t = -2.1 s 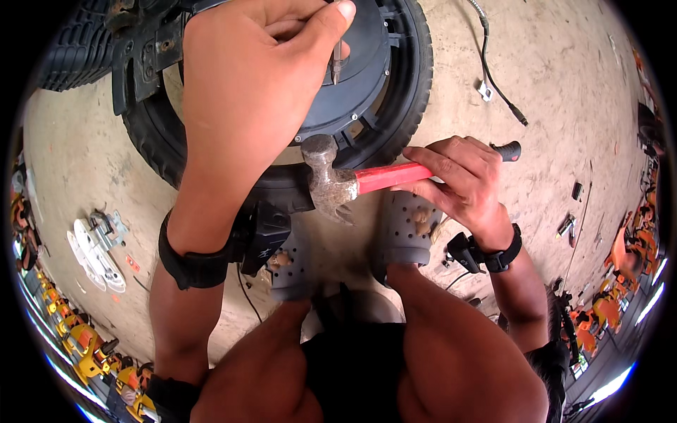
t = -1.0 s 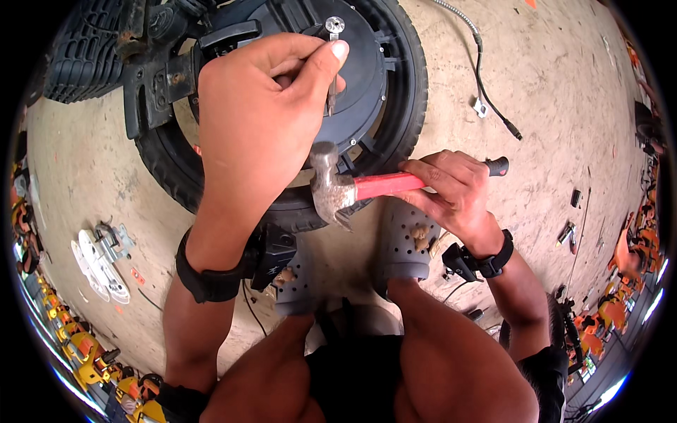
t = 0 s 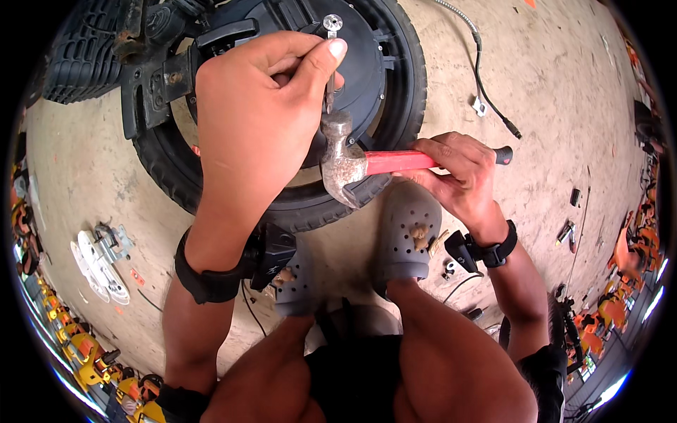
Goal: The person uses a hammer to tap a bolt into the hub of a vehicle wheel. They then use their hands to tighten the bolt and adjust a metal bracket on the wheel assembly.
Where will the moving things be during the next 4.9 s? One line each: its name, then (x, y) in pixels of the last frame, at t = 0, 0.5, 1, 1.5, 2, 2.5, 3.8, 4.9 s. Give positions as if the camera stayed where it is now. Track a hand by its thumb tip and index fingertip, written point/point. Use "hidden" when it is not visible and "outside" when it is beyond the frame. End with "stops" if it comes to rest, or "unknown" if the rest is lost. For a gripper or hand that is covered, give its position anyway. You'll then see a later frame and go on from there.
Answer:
red-handled claw hammer: (399, 162) (396, 163) (394, 187) (397, 188) (395, 191) (395, 193) (383, 185) (474, 164)
thin steel punch: (330, 88) (328, 89) (326, 89) hidden hidden hidden (330, 90) (306, 101)
left hand: (339, 48)/(329, 56) (338, 47)/(328, 56) (336, 45)/(328, 51) (337, 48)/(330, 62) (333, 53)/(325, 57) (337, 49)/(327, 56) (339, 48)/(332, 60) (304, 110)/(297, 108)
right hand: (399, 177)/(414, 149) (397, 171)/(412, 145) (396, 196)/(410, 168) (398, 197)/(412, 169) (397, 199)/(409, 173) (397, 201)/(409, 174) (388, 188)/(400, 161) (462, 177)/(476, 168)

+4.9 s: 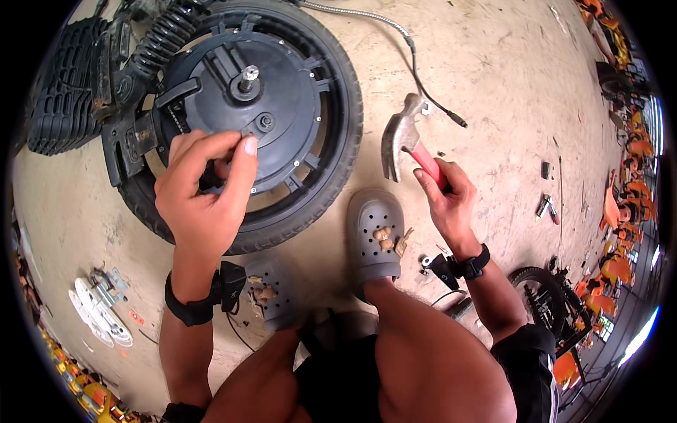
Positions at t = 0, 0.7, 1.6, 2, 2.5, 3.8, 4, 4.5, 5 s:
red-handled claw hammer: (424, 160) (393, 169) stops
thin steel punch: (246, 135) (168, 273) (233, 199) (233, 198) hidden hidden hidden hidden hidden
silver flanged hex nut: (426, 261) (427, 260) (206, 65) (221, 68) (232, 67) (244, 69) (242, 75) (244, 67) (240, 69)
left hand: (246, 143)/(240, 142) (170, 265)/(162, 265) (237, 203)/(226, 194) stops
right hand: (412, 174)/(425, 162) (417, 262)/(431, 248) (268, 76)/(273, 43) (263, 95)/(262, 60) (263, 95)/(262, 64) (253, 98)/(254, 63) (256, 102)/(250, 70) (253, 100)/(269, 58) (256, 95)/(254, 62)

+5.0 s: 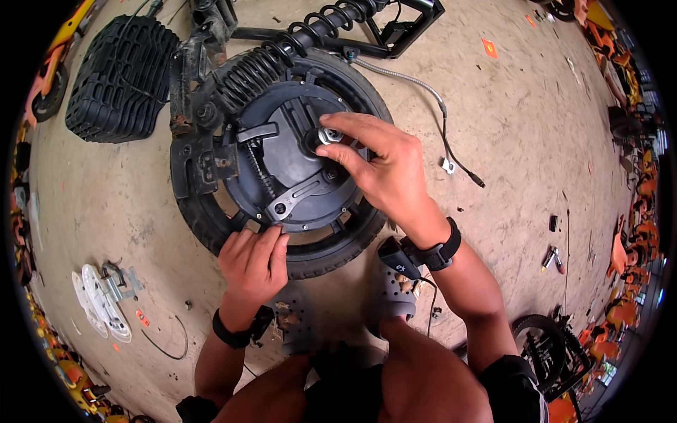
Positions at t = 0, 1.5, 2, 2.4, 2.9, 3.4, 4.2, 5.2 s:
right hand: (323, 150)/(327, 121) (318, 154)/(321, 126) (317, 152)/(327, 120) (310, 154)/(328, 122) (302, 151)/(332, 125) (303, 152)/(331, 124) (305, 152)/(318, 121) (323, 138)/(320, 110)

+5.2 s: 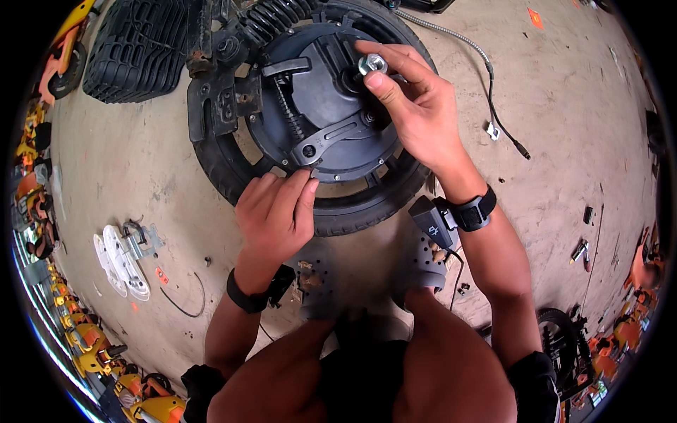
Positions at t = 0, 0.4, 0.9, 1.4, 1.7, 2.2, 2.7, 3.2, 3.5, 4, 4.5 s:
silver flanged hex nut: (372, 65) (380, 64) (376, 66) (372, 66) (372, 64) (371, 66) (380, 77) (387, 82) (376, 81) (373, 82) (367, 77)
left hand: (310, 178)/(308, 172) (311, 179)/(308, 171) (309, 180)/(306, 174) (309, 180)/(306, 173) (307, 179)/(304, 171) (309, 181)/(305, 173) (320, 183)/(313, 174) (326, 183)/(319, 173) (318, 182)/(313, 178) stops
right hand: (363, 78)/(359, 49) (356, 82)/(370, 54) (356, 85)/(361, 51) (350, 89)/(370, 51) (353, 87)/(369, 55) (352, 88)/(370, 55) (374, 92)/(368, 65) (369, 102)/(379, 74) (371, 82)/(366, 71) (370, 95)/(368, 68) (352, 94)/(376, 71)

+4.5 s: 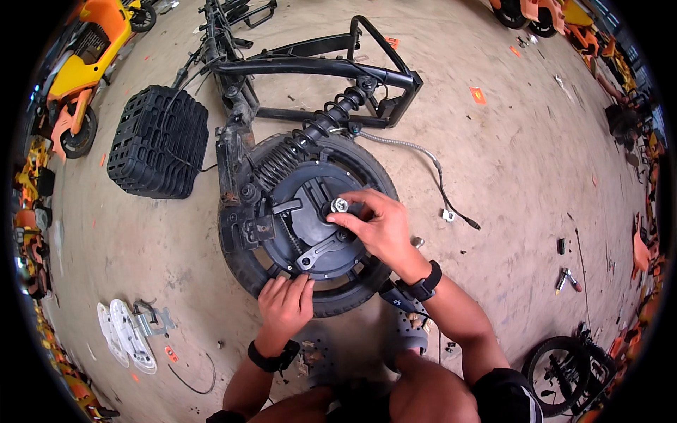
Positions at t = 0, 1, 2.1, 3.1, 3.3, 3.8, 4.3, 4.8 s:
silver flanged hex nut: (338, 205) (333, 207) (338, 205) (338, 211) (340, 205) (355, 200) (369, 194) (357, 199)
left hand: (310, 279)/(305, 276) (307, 279)/(303, 275) (308, 280)/(305, 275) (309, 280)/(305, 275) (311, 280)/(307, 275) (320, 279)/(312, 271) (326, 277)/(317, 269) (319, 277)/(313, 272)
right hand: (330, 219)/(344, 199) (330, 218)/(328, 198) (338, 217)/(335, 198) (343, 217)/(330, 202) (341, 215)/(333, 198) (357, 206)/(350, 189) (368, 200)/(363, 183) (350, 208)/(350, 190)

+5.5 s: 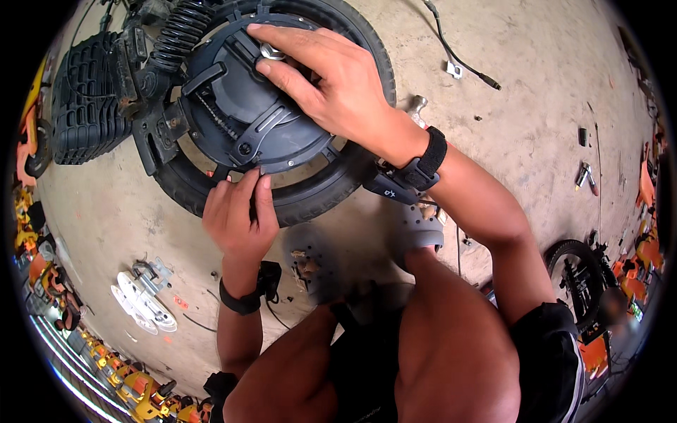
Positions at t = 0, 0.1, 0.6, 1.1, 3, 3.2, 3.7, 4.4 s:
right hand: (261, 73)/(257, 38) (266, 68)/(257, 38) (269, 65)/(271, 40) (265, 71)/(262, 44) (260, 75)/(268, 42) (265, 75)/(268, 43) (263, 73)/(269, 38) (268, 76)/(264, 44)

